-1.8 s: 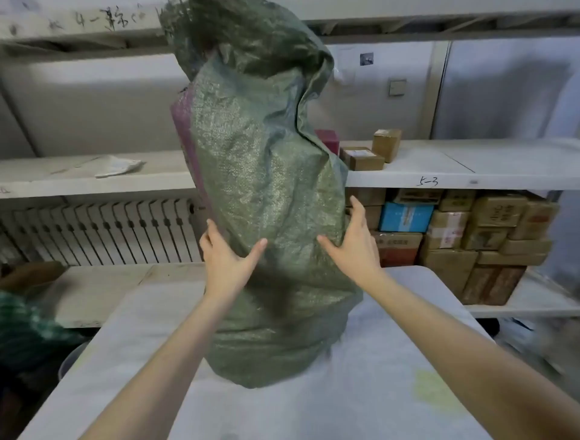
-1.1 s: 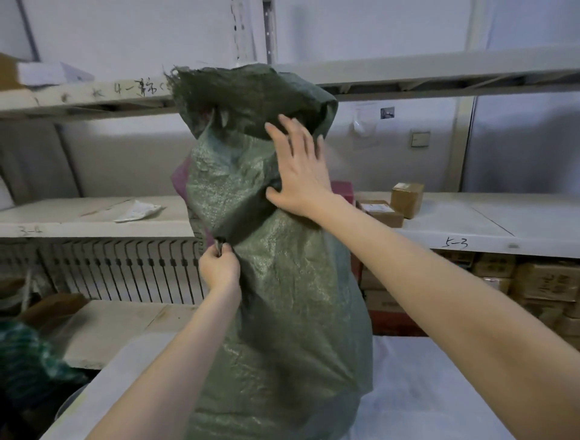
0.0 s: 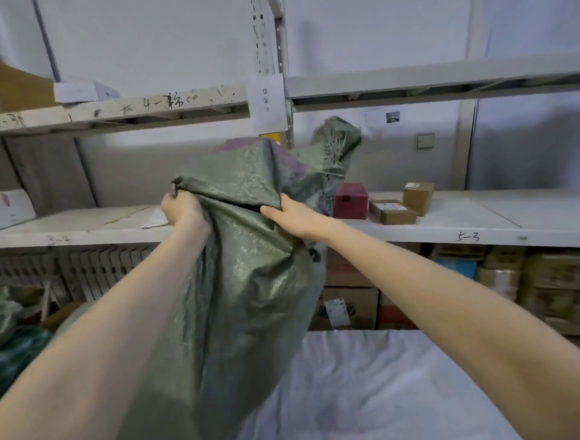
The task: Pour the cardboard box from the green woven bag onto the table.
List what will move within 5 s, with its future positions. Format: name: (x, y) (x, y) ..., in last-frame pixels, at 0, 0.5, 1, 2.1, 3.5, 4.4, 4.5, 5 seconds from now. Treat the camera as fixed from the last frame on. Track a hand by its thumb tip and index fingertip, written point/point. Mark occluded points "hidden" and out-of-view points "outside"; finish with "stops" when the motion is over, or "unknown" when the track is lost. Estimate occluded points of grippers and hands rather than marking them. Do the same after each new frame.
green woven bag: (231, 281) (167, 348) (183, 357) (225, 380) (275, 263) (323, 294) (319, 289) (319, 264)
left hand: (184, 195)/(190, 188) (264, 289)/(267, 292) (292, 355)/(295, 316) (79, 424)/outside (184, 218)/(186, 220) (284, 196)/(229, 199) (273, 190)/(226, 194) (253, 165)/(254, 164)
right hand: (260, 205)/(274, 196) (298, 316)/(305, 321) (331, 331)/(313, 300) (165, 324)/(190, 297) (335, 213)/(320, 216) (400, 215)/(428, 229) (406, 208)/(431, 221) (405, 166)/(403, 176)

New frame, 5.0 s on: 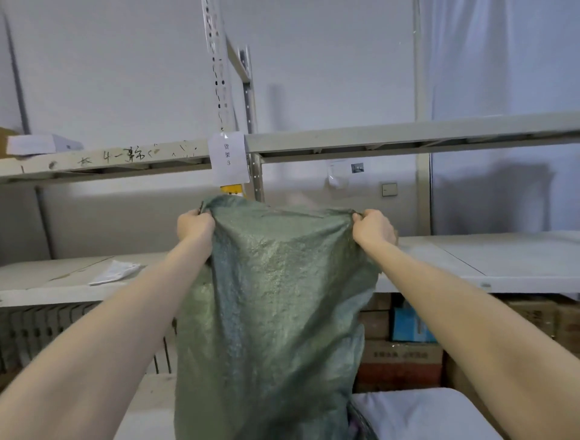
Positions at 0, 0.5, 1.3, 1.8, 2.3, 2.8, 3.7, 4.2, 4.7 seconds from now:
green woven bag: (276, 318) (289, 296) (286, 301) (278, 334) (275, 340) (277, 346) (280, 336) (273, 323) (286, 331)
left hand: (206, 213)/(209, 212) (265, 175)/(271, 173) (303, 207)/(269, 154) (276, 218)/(283, 215) (269, 220)/(277, 235) (278, 244)/(254, 202) (270, 242)/(246, 204) (245, 212)/(243, 216) (265, 198)/(269, 200)
right hand: (359, 212)/(359, 221) (329, 170)/(324, 177) (331, 187)/(325, 172) (287, 227)/(289, 198) (263, 241)/(276, 225) (270, 215)/(297, 231) (305, 221)/(318, 232) (295, 191)/(292, 210) (312, 187)/(303, 194)

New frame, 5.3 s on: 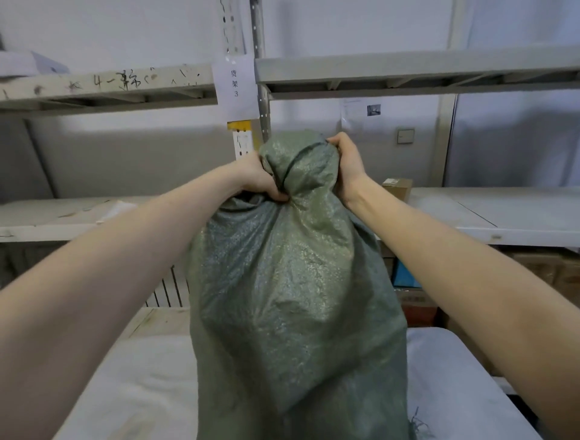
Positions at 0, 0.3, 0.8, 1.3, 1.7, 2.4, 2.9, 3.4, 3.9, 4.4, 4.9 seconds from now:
green woven bag: (299, 299) (298, 287) (290, 277) (295, 305) (306, 321) (291, 277) (286, 243) (290, 289) (313, 293) (308, 301) (298, 306)
left hand: (287, 202)/(280, 180) (264, 164)/(256, 161) (280, 94)/(286, 106) (315, 179)/(307, 164) (334, 170)/(330, 168) (255, 192)/(248, 192) (229, 114)/(232, 103) (318, 217)/(274, 142) (337, 184)/(327, 186) (302, 218)/(299, 216) (278, 222)/(220, 210)
right hand: (325, 144)/(316, 153) (289, 198)/(308, 132) (289, 210)/(320, 136) (326, 205)/(354, 158) (304, 198)/(331, 175) (330, 148)/(321, 148) (355, 82)/(326, 86) (362, 131)/(388, 109) (368, 136)/(392, 106) (314, 219)/(325, 149) (308, 188)/(313, 176)

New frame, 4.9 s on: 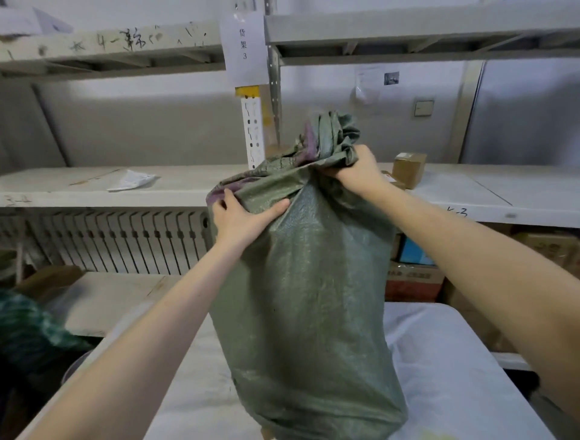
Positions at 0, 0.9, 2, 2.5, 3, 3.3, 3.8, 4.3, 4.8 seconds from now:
green woven bag: (304, 286) (284, 241) (337, 261) (363, 287) (353, 263) (346, 272) (353, 272) (351, 274) (363, 262)
left hand: (285, 201)/(228, 189) (185, 170)/(193, 194) (263, 199)/(250, 209) (332, 193)/(318, 178) (378, 160)/(345, 142) (363, 156)/(332, 161) (370, 173)/(353, 181) (336, 240)/(303, 199) (354, 254)/(293, 190)
right hand: (317, 167)/(323, 156) (302, 99)/(289, 93) (384, 120)/(370, 120) (391, 174)/(392, 162) (390, 130)/(376, 130) (361, 172)/(362, 118) (388, 205)/(369, 153) (377, 182)/(387, 175) (379, 156)/(378, 154)

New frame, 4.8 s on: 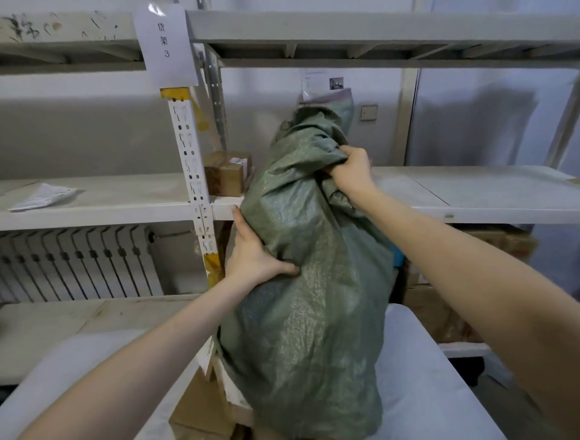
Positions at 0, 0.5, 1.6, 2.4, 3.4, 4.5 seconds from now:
green woven bag: (310, 277) (316, 252) (325, 265) (340, 273) (361, 329) (333, 314)
left hand: (300, 269)/(230, 203) (299, 271)/(221, 213) (278, 257)/(239, 235) (315, 251)/(257, 203) (326, 202)/(312, 218) (313, 279)/(247, 227)
right hand: (319, 163)/(318, 160) (322, 154)/(317, 146) (326, 182)/(324, 177) (340, 198)/(333, 188) (355, 235)/(351, 184) (319, 209)/(324, 220)

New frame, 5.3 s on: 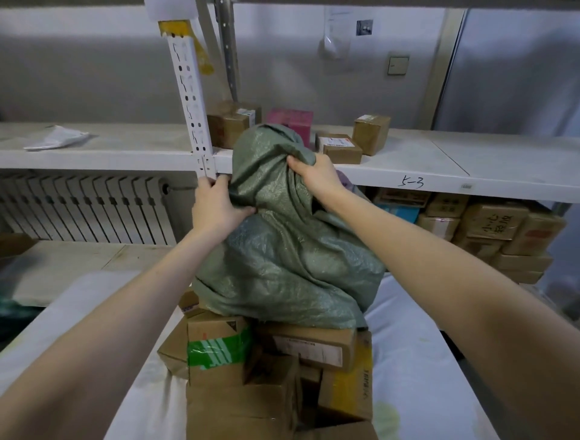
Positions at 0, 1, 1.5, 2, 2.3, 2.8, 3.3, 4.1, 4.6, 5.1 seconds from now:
green woven bag: (288, 240) (286, 251) (289, 248) (290, 218) (263, 191) (296, 201) (310, 221) (295, 251) (289, 254) (305, 245)
left hand: (256, 208)/(229, 181) (288, 161)/(268, 180) (299, 180)/(291, 193) (273, 237)/(208, 176) (262, 216)/(187, 165) (277, 216)/(220, 171) (289, 232)/(253, 184) (297, 200)/(284, 176) (285, 193)/(269, 186) (285, 220)/(254, 174)
right hand: (290, 158)/(289, 156) (297, 218)/(328, 160) (290, 207)/(299, 183) (294, 160)/(311, 147) (282, 157)/(292, 138) (292, 146)/(308, 127) (310, 153)/(327, 144) (304, 184)/(303, 169) (303, 242)/(296, 151) (304, 221)/(314, 196)

